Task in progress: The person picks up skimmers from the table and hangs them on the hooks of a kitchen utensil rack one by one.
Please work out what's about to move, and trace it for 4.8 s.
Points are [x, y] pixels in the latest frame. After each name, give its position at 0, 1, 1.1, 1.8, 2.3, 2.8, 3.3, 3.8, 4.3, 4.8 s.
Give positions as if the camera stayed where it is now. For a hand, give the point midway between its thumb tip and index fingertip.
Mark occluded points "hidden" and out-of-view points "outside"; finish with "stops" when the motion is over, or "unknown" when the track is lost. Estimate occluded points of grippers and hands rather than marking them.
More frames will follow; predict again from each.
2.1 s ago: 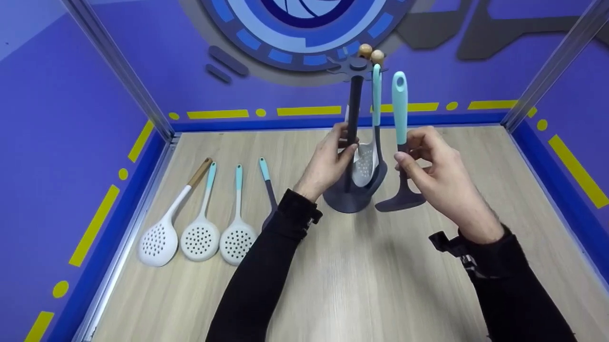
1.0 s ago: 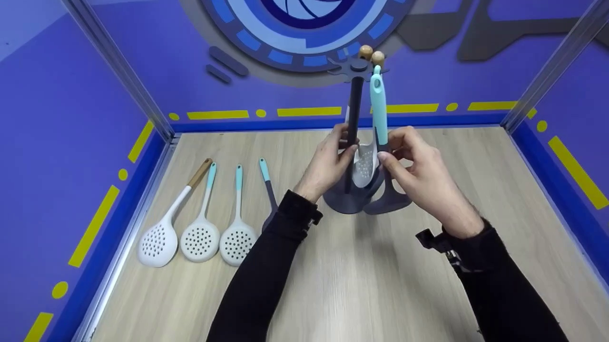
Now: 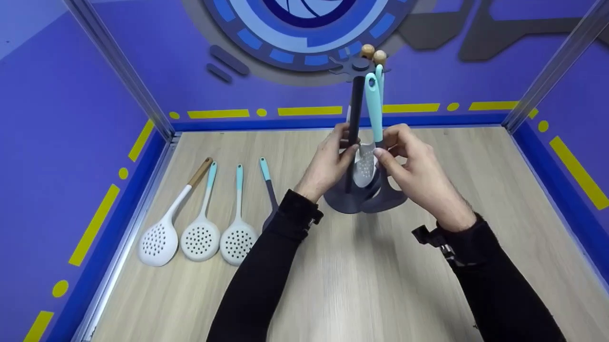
left hand: [361, 140] [360, 139] [361, 140] [364, 141] [364, 141] [364, 141] [361, 144] [357, 148] [341, 156] [325, 164]
right hand: [379, 150] [376, 146] [376, 146] [380, 148] [380, 148] [383, 151] [383, 157] [384, 160] [388, 165] [383, 178]

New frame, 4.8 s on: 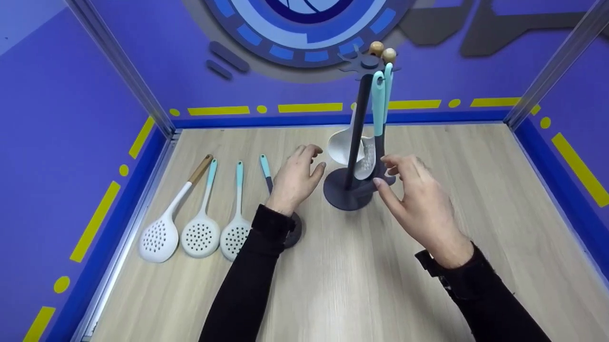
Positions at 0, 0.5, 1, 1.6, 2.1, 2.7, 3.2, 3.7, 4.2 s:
dark skimmer with teal handle: [271, 192] [271, 192] [271, 192] [271, 192] [273, 195] [273, 195] [274, 192] [277, 186] [280, 177]
left hand: [325, 161] [313, 170] [297, 175] [283, 179] [280, 187] [278, 194] [281, 191] [283, 183] [285, 172]
right hand: [383, 175] [368, 188] [354, 204] [343, 216] [336, 222] [332, 225] [332, 224] stops

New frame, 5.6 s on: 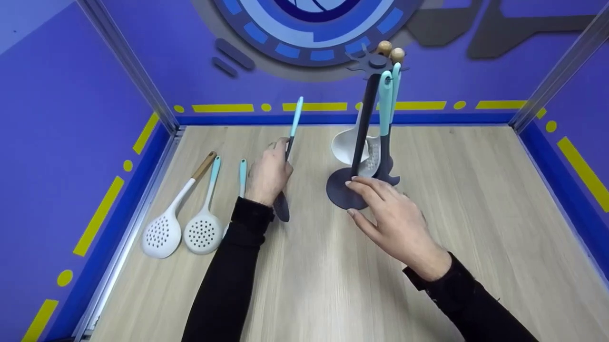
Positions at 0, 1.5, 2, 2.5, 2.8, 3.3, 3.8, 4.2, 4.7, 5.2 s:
dark skimmer with teal handle: [287, 155] [295, 136] [300, 130] [307, 124] [311, 119] [320, 112] [327, 103] [330, 98] stops
left hand: [290, 153] [298, 136] [303, 131] [309, 127] [315, 122] [323, 115] [329, 108] [331, 104] stops
right hand: [353, 200] [370, 184] [378, 179] [389, 172] [395, 168] [406, 161] [416, 153] [422, 146] [421, 143] [417, 146]

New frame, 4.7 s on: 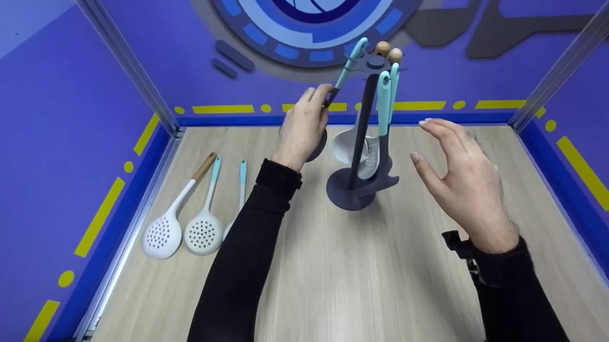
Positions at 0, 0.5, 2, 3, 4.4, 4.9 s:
dark skimmer with teal handle: [330, 99] [331, 103] [345, 112] stops
left hand: [333, 102] [335, 106] [346, 116] [343, 122] [312, 144] [299, 153]
right hand: [420, 143] [416, 146] [409, 154] [393, 161] [367, 180] [353, 190]

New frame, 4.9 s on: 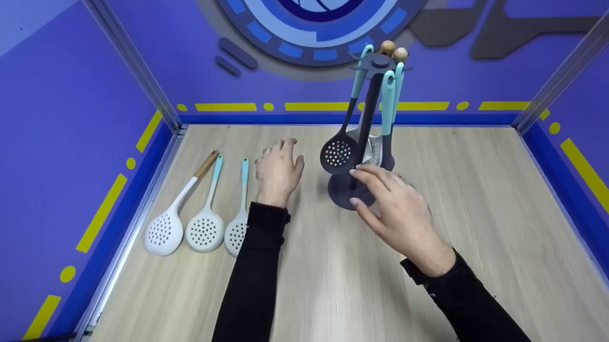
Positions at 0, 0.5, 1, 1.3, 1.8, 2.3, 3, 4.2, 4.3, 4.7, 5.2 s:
white skimmer with teal handle: [244, 202] [244, 202] [244, 202] [244, 202] [244, 202] [244, 202] [244, 201] [250, 181] [250, 179] [253, 171] [258, 163]
left hand: [302, 152] [288, 161] [276, 171] [271, 176] [264, 182] [255, 193] [253, 194] [253, 170] [253, 169] [256, 162] [260, 156]
right hand: [356, 190] [344, 197] [339, 201] [335, 205] [330, 211] [326, 217] [327, 217] [328, 208] [328, 207] [329, 205] [332, 201]

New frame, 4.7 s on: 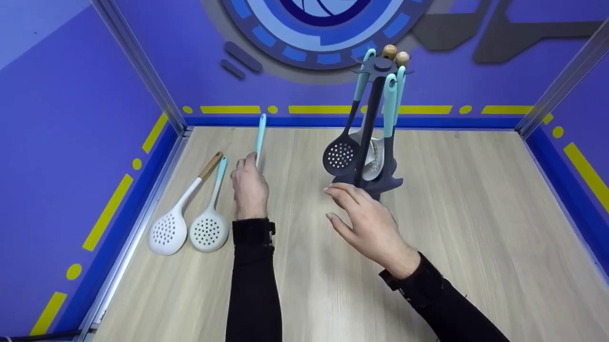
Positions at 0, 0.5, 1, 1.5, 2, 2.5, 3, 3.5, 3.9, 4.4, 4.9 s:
white skimmer with teal handle: [257, 172] [262, 164] [267, 158] [272, 151] [277, 145] [283, 139] [289, 133] [297, 127] [302, 121] [307, 117] [310, 113]
left hand: [260, 163] [263, 158] [268, 152] [273, 145] [279, 138] [285, 133] [294, 126] [304, 118] [312, 114] [317, 108] [320, 107]
right hand: [331, 206] [334, 203] [337, 200] [341, 196] [344, 192] [350, 188] [360, 182] [368, 178] [374, 176] [384, 172] [395, 167]

